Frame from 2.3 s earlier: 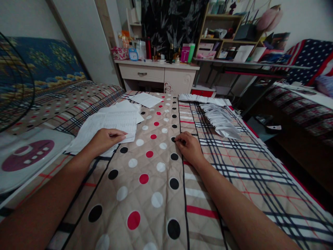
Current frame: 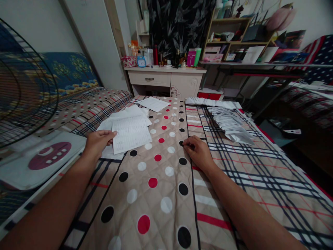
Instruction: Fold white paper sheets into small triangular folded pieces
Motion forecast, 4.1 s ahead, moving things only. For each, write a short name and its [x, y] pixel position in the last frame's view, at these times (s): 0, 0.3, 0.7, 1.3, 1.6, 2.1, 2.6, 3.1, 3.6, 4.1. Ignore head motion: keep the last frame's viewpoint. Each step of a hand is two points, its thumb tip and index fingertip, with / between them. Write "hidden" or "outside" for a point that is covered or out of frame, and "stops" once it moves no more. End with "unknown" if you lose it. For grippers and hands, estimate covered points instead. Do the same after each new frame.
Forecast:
white paper sheet: [131, 133] [163, 136] [169, 131] [168, 134] [168, 133] [171, 134] [178, 133] [180, 125] [180, 127] [178, 127]
white printed paper sheet: hidden hidden hidden hidden hidden hidden [163, 136] [130, 107] [123, 126] [123, 126]
left hand: [119, 134]/[114, 134] [160, 141]/[158, 140] [174, 142]/[172, 139] [172, 140]/[170, 138] [172, 139]/[170, 138] [177, 144]/[173, 138] [174, 140]/[172, 140] [132, 119]/[130, 118] [156, 133]/[152, 125] [162, 137]/[157, 125]
right hand: [187, 146]/[183, 146] [195, 138]/[193, 134] [188, 145]/[183, 143] [190, 170]/[194, 155] [181, 153]/[180, 143] [182, 155]/[187, 157] [192, 139]/[193, 144] [209, 133]/[207, 136] [206, 134]/[204, 138] [200, 138]/[197, 143]

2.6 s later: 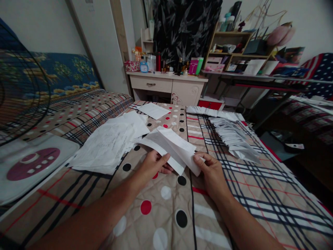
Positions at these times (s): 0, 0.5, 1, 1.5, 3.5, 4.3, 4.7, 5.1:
white paper sheet: [178, 147] [181, 137] [180, 140] [178, 140] [173, 148] [173, 153] [172, 155] [173, 156]
white printed paper sheet: [161, 149] [127, 116] [118, 136] stops
left hand: [173, 155]/[170, 154] [128, 128]/[126, 127] [153, 145]/[150, 135] [159, 151]/[155, 136] unknown
right hand: [193, 156]/[193, 160] [212, 149]/[209, 151] [209, 151]/[206, 154] [203, 156]/[199, 160] [186, 151]/[190, 156] [188, 150]/[191, 145] [186, 154]/[187, 154] [187, 152]/[192, 159]

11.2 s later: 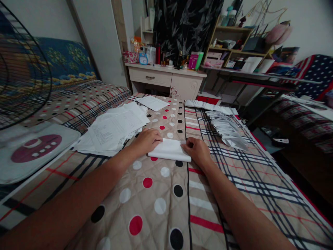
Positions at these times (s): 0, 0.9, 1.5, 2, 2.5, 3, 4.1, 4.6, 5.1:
right hand: [183, 145]/[187, 148] [126, 160]/[153, 138] [167, 178]/[181, 153] [167, 177]/[181, 153] [167, 178]/[177, 154] [168, 169]/[173, 154] [185, 156]/[177, 157] [182, 154]/[177, 155] [180, 143]/[186, 150]

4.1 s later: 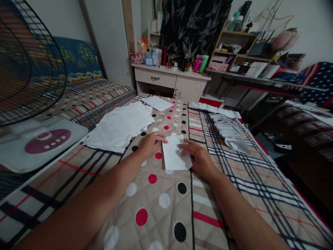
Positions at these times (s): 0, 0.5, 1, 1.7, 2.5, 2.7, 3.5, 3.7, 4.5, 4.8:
white paper sheet: [175, 152] [176, 146] [175, 144] [173, 143] [175, 144] [175, 144] stops
left hand: [160, 141]/[168, 142] [160, 154]/[174, 154] [173, 146]/[168, 149] [170, 142]/[168, 141] [168, 138]/[167, 141] [167, 138]/[166, 139] [167, 138]/[164, 139] stops
right hand: [189, 156]/[181, 157] [186, 154]/[180, 154] [184, 143]/[189, 150] [181, 143]/[187, 147] [185, 140]/[189, 145] [186, 140]/[190, 145] [188, 139]/[192, 143] stops

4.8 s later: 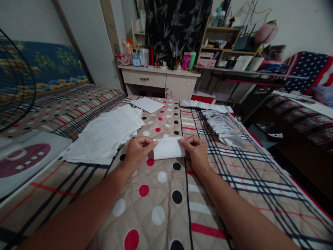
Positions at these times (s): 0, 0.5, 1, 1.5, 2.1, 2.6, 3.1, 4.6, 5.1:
white paper sheet: [169, 148] [169, 148] [169, 148] [170, 148] [170, 148] [170, 148] [172, 151] [173, 150] [173, 156]
left hand: [158, 142]/[154, 145] [158, 143]/[153, 146] [158, 142]/[153, 146] [158, 143]/[153, 147] [158, 143]/[153, 146] [158, 143]/[153, 147] [161, 148]/[161, 146] [162, 161]/[171, 159] [162, 160]/[177, 155]
right hand: [180, 140]/[185, 144] [179, 140]/[185, 144] [179, 141]/[186, 144] [179, 140]/[186, 144] [180, 140]/[186, 144] [180, 140]/[187, 144] [181, 140]/[188, 139] [158, 169]/[166, 146] [167, 176]/[179, 148]

